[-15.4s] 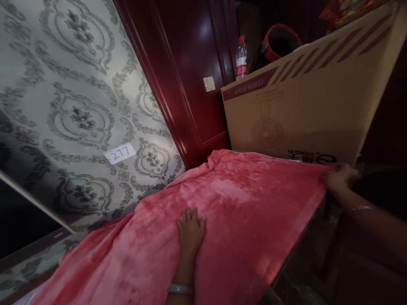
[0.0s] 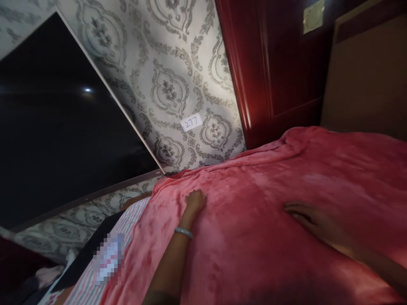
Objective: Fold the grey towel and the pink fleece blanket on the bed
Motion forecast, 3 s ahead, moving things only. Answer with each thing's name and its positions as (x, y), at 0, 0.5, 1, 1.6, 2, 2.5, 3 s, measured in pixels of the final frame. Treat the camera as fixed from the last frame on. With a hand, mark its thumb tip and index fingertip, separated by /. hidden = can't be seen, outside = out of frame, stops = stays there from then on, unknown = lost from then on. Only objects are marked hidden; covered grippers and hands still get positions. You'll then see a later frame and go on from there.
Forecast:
pink fleece blanket: (254, 225) (265, 209) (248, 196) (237, 200) (232, 200) (233, 196) (237, 194)
left hand: (206, 195)/(203, 193) (244, 184)/(237, 176) (246, 185)/(239, 177) (249, 186)/(240, 178) (205, 170)/(207, 168) (192, 164)/(194, 164) (203, 167)/(203, 165)

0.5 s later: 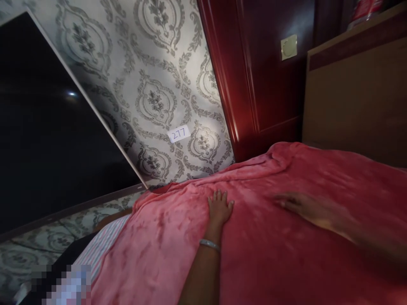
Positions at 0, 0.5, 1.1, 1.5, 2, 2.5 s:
pink fleece blanket: (254, 233) (236, 216) (225, 220) (220, 219) (222, 213) (226, 212)
left hand: (233, 202)/(226, 192) (235, 203)/(228, 193) (237, 204)/(229, 195) (193, 185)/(195, 182) (179, 178)/(181, 178) (190, 181)/(191, 179)
right hand: (278, 201)/(272, 200) (254, 155)/(260, 161) (233, 187)/(230, 181) (233, 186)/(230, 181) stops

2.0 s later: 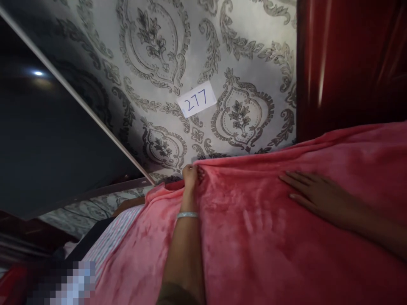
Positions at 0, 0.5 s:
pink fleece blanket: (261, 229) (269, 231)
left hand: (196, 167)/(200, 167) (212, 174)/(213, 170)

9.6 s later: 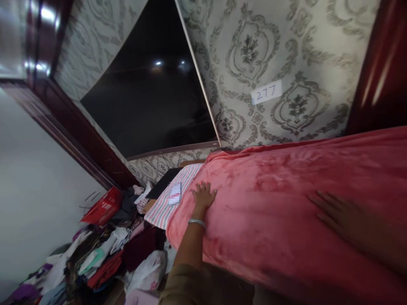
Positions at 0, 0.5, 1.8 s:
left hand: (214, 190)/(209, 184) (263, 195)/(257, 183) (255, 190)/(253, 181)
right hand: (317, 215)/(309, 197) (308, 202)/(300, 189) (405, 197)/(399, 184)

